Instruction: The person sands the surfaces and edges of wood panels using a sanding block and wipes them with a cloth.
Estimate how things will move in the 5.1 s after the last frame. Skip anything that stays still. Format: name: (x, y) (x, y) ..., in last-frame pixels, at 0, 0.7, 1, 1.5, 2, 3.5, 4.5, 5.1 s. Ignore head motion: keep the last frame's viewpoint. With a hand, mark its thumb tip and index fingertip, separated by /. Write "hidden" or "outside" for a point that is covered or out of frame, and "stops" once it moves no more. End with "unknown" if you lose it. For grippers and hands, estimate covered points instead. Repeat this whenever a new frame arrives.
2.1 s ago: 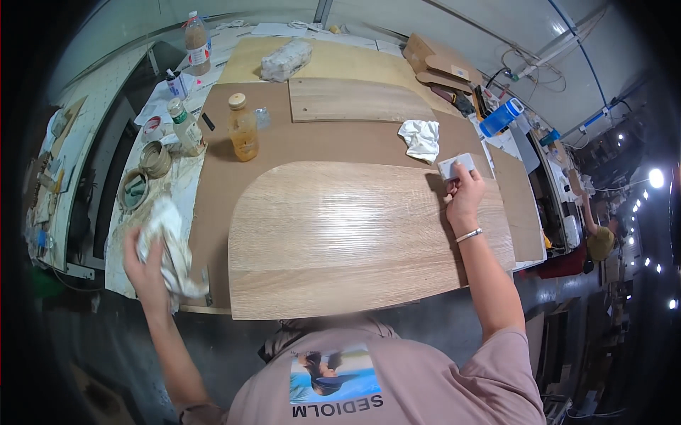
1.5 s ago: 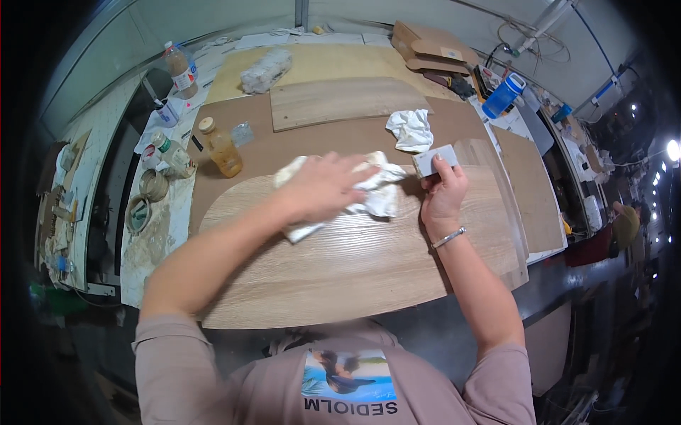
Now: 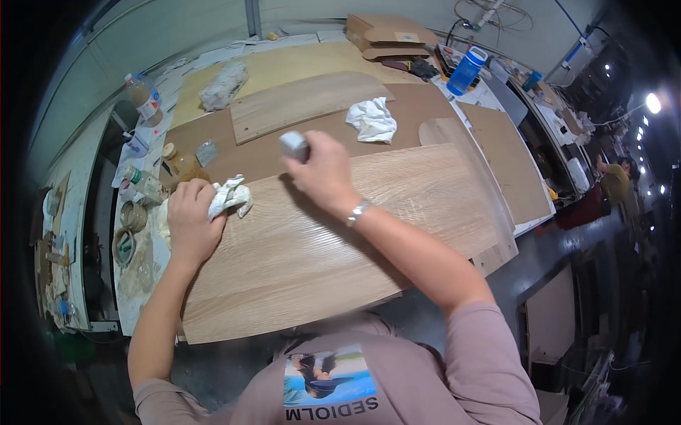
stained white wiping cloth: (229, 198) (224, 202) (225, 200) (222, 200) (215, 201) (206, 196) (207, 190) (419, 242)
gray sanding block: (294, 147) (334, 138) (441, 120) (462, 123) (455, 134) (478, 260) (212, 369) (467, 377)
left hand: (219, 212)/(213, 197) (217, 215)/(211, 199) (217, 213)/(212, 197) (209, 215)/(207, 195) (207, 215)/(203, 197) (196, 204)/(196, 185) (199, 207)/(198, 185) (405, 277)/(445, 272)
right hand: (290, 158)/(306, 150) (331, 150)/(340, 141) (429, 129)/(438, 129) (452, 131)/(457, 132) (455, 143)/(454, 135) (470, 263)/(479, 252) (217, 372)/(207, 357) (465, 374)/(467, 374)

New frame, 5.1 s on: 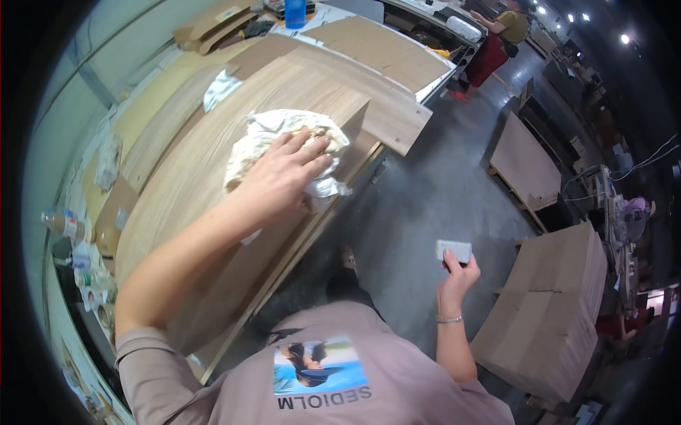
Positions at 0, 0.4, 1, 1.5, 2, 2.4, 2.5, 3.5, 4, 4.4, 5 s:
stained white wiping cloth: (282, 149) (349, 48) (335, 103) (334, 100) (338, 97) (335, 92) (338, 87) (336, 96) (343, 103) (339, 77) (335, 56)
gray sanding block: (453, 252) (430, 158) (342, 139) (346, 138) (344, 136) (345, 135) (345, 136) (346, 136) (344, 138) (346, 137) (360, 80)
left hand: (295, 188)/(327, 157) (347, 56)/(360, 33) (319, 104)/(340, 92) (343, 107)/(342, 99) (343, 102)/(338, 98) (340, 93)/(350, 93) (340, 87)/(357, 88) (336, 103)/(339, 104) (333, 98)/(337, 102) (335, 83)/(343, 83) (345, 74)/(337, 57)
right hand: (449, 249)/(451, 248) (424, 168)/(427, 149) (344, 152)/(333, 126) (341, 147)/(333, 122) (341, 145)/(331, 119) (343, 142)/(332, 118) (343, 142)/(332, 118) (347, 147)/(333, 117) (350, 151)/(333, 119) (349, 148)/(334, 118) (358, 87)/(358, 65)

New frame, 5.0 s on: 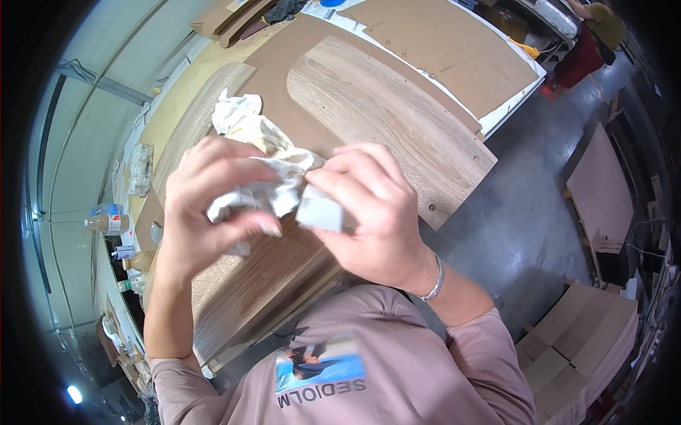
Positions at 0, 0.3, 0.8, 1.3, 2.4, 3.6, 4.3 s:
stained white wiping cloth: (266, 175) (253, 177) (201, 215) (208, 214) (213, 215) (273, 190) (318, 171)
gray sanding block: (320, 209) (258, 216) (155, 213) (159, 221) (156, 228) (294, 299) (274, 299)
left hand: (281, 220)/(274, 173) (233, 240)/(226, 194) (147, 229)/(166, 206) (148, 235)/(166, 211) (145, 240)/(156, 220) (266, 224)/(273, 186) (317, 200)/(339, 197)
right hand: (322, 216)/(318, 179) (314, 203)/(309, 172) (331, 200)/(322, 193) (332, 199)/(326, 196) (325, 205)/(326, 203) (304, 319)/(276, 278) (284, 321)/(263, 292)

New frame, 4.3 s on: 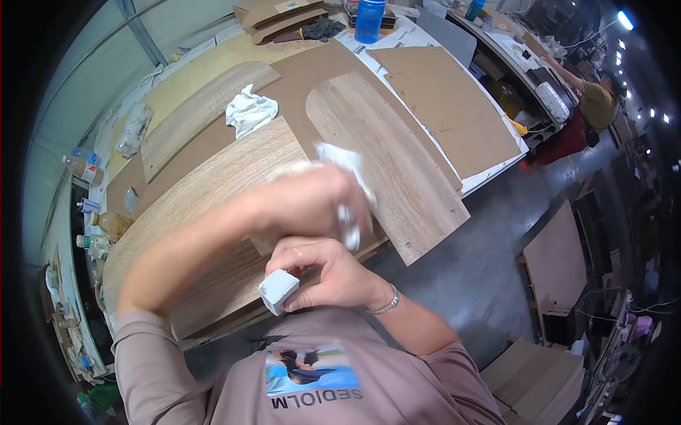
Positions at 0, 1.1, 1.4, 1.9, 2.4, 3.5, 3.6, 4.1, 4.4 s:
stained white wiping cloth: (335, 186) (295, 179) (234, 155) (285, 135) (262, 106) (249, 284) (276, 278) (232, 316) (294, 278)
gray sanding block: (279, 290) (285, 284) (287, 282) (282, 239) (275, 242) (239, 115) (237, 116) (241, 117) (243, 117)
left hand: (327, 211)/(348, 213) (313, 211)/(329, 186) (266, 172)/(268, 141) (299, 138)/(300, 128) (278, 94)/(288, 79) (265, 302)/(265, 273) (288, 291)/(288, 261) (250, 324)/(252, 298) (338, 282)/(348, 253)
right hand: (284, 313)/(269, 282) (288, 303)/(275, 272) (290, 300)/(276, 267) (278, 246)/(280, 223) (269, 250)/(274, 230) (233, 121)/(238, 108) (231, 126)/(236, 112) (235, 122)/(238, 112) (237, 126)/(242, 114)

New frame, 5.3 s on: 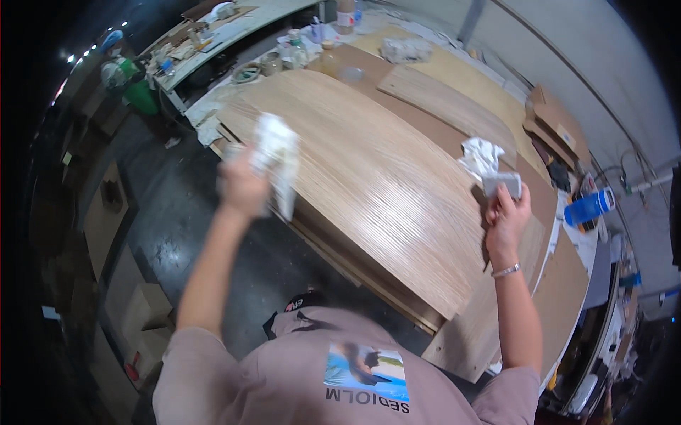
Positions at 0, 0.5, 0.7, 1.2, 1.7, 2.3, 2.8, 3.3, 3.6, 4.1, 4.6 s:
stained white wiping cloth: (271, 161) (211, 124) (223, 123) (235, 144) (240, 143) (284, 100) stops
gray sanding block: (502, 186) (512, 187) (500, 168) (485, 163) (486, 162) (397, 87) (260, 71) (248, 96) (252, 92) stops
thin metal scraper blade: hidden hidden hidden (232, 131) (232, 131) (232, 131) (232, 131) (230, 146) (228, 137) (230, 132) (231, 130)
large wood panel with rounded corner: (367, 181) (349, 161) (340, 150) (313, 142) (294, 127) (252, 125) stops
left hand: (280, 169)/(277, 152) (213, 113)/(214, 105) (220, 122)/(227, 102) (226, 147)/(231, 126) (226, 143)/(230, 127) (263, 99)/(264, 91) (240, 153)/(239, 144) (229, 156)/(229, 152) (224, 140)/(223, 143) (229, 142)/(221, 149) (230, 141)/(220, 148)
right hand: (502, 183)/(507, 180) (514, 186)/(518, 187) (497, 166)/(503, 168) (483, 156)/(490, 160) (489, 157)/(493, 162) (393, 85)/(404, 85) (257, 80)/(262, 67) (249, 104)/(247, 91) (253, 100)/(249, 88) stops

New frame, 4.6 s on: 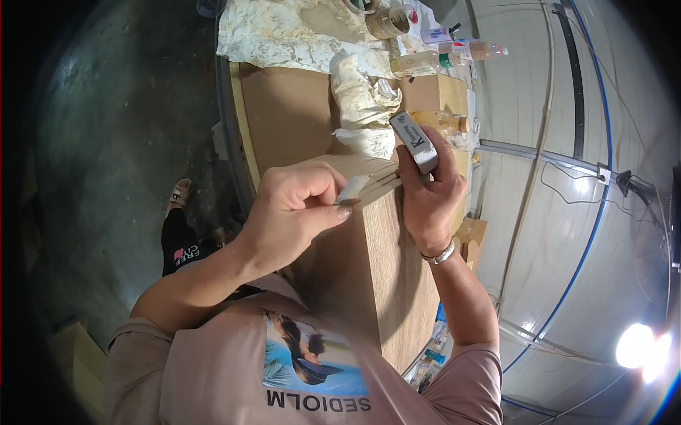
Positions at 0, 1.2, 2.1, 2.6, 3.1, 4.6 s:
gray sanding block: (414, 141) (414, 140) (415, 141) (418, 142) (415, 139) (361, 207)
thin metal scraper blade: (351, 190) (358, 204) (351, 202) (326, 131) hidden (354, 111)
left hand: (341, 216)/(320, 219) (345, 215)/(327, 214) (347, 210)/(328, 208) (320, 146)/(312, 145) (318, 113)/(330, 106) (341, 187)/(382, 180)
right hand: (403, 156)/(422, 125) (404, 158)/(421, 126) (403, 157)/(421, 127) (404, 156)/(424, 128) (400, 152)/(424, 125) (375, 246)/(423, 198)

